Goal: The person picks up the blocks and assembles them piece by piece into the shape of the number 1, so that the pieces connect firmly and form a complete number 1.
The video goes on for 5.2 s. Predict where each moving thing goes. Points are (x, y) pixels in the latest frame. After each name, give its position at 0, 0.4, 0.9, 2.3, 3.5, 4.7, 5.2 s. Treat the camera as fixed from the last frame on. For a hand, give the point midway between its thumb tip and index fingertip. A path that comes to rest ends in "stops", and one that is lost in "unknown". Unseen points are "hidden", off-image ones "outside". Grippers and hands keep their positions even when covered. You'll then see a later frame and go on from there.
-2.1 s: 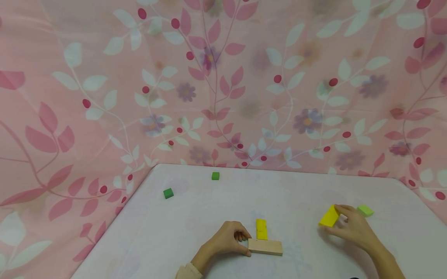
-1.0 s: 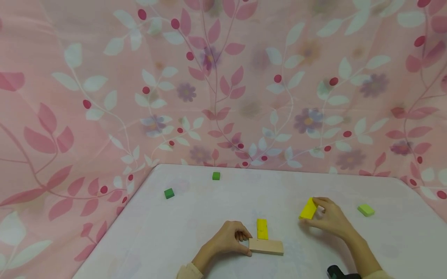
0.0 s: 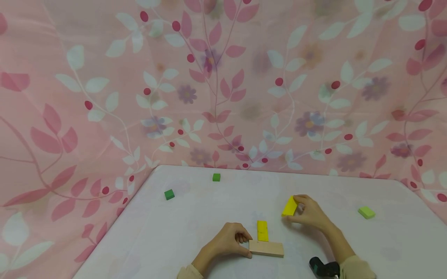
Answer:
yellow rectangular block: (289, 207) (283, 208) (278, 207) (266, 203) (261, 209) stops
right hand: (289, 209) (282, 210) (277, 209) (263, 205) (258, 211) (262, 207) (263, 209)

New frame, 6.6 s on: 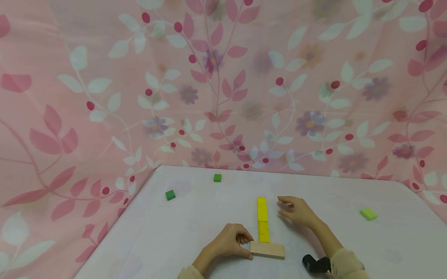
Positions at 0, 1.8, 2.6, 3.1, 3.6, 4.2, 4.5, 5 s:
light green block: (368, 214) (367, 215) (367, 215) (361, 211) (354, 211) (343, 208) (333, 205) (322, 203)
right hand: (277, 207) (360, 212) (367, 216) (364, 212) (356, 212) (345, 210) (335, 208) (323, 206)

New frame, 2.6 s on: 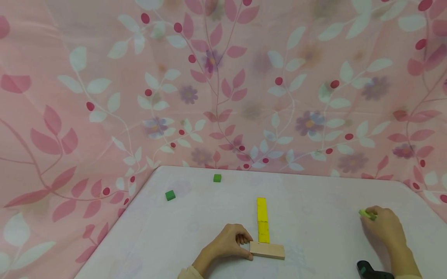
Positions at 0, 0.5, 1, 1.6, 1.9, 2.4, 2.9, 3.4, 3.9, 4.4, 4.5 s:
light green block: (367, 215) (361, 211) (354, 211) (343, 208) (333, 205) (322, 203) (311, 202) (305, 200) (297, 200) (292, 199) (292, 199)
right hand: (367, 216) (364, 212) (357, 212) (345, 209) (335, 208) (323, 206) (312, 204) (305, 203) (298, 202) (292, 200) (291, 200)

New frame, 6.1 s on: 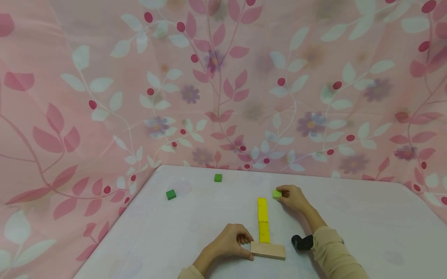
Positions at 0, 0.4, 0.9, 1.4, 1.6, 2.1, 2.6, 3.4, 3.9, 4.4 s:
light green block: (277, 195) (273, 193) (269, 192) (267, 193) stops
left hand: (252, 252) (252, 252) (252, 252) (253, 252) (252, 252) (253, 252) (253, 252) (251, 241) (242, 230) (230, 215)
right hand: (276, 195) (271, 194) (268, 193) (265, 193) stops

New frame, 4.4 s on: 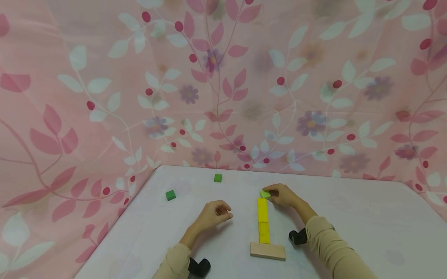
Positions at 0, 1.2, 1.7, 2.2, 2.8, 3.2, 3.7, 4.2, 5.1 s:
green cube: (218, 178) (218, 178) (218, 178) (218, 178) (218, 178) (219, 180) (223, 184) (231, 189) (246, 194)
left hand: (230, 215) (217, 184) (216, 180) (216, 178) (215, 180) (217, 183) (221, 187) (230, 191) (245, 197)

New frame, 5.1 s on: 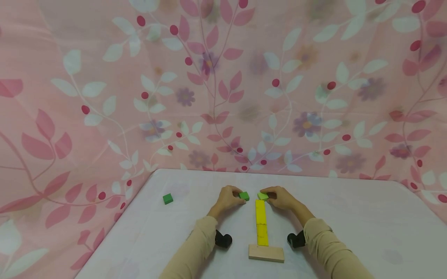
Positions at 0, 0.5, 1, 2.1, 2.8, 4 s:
green cube: (244, 196) (251, 197) stops
left hand: (243, 199) (251, 199) (251, 199) (252, 200) (247, 200) (221, 212)

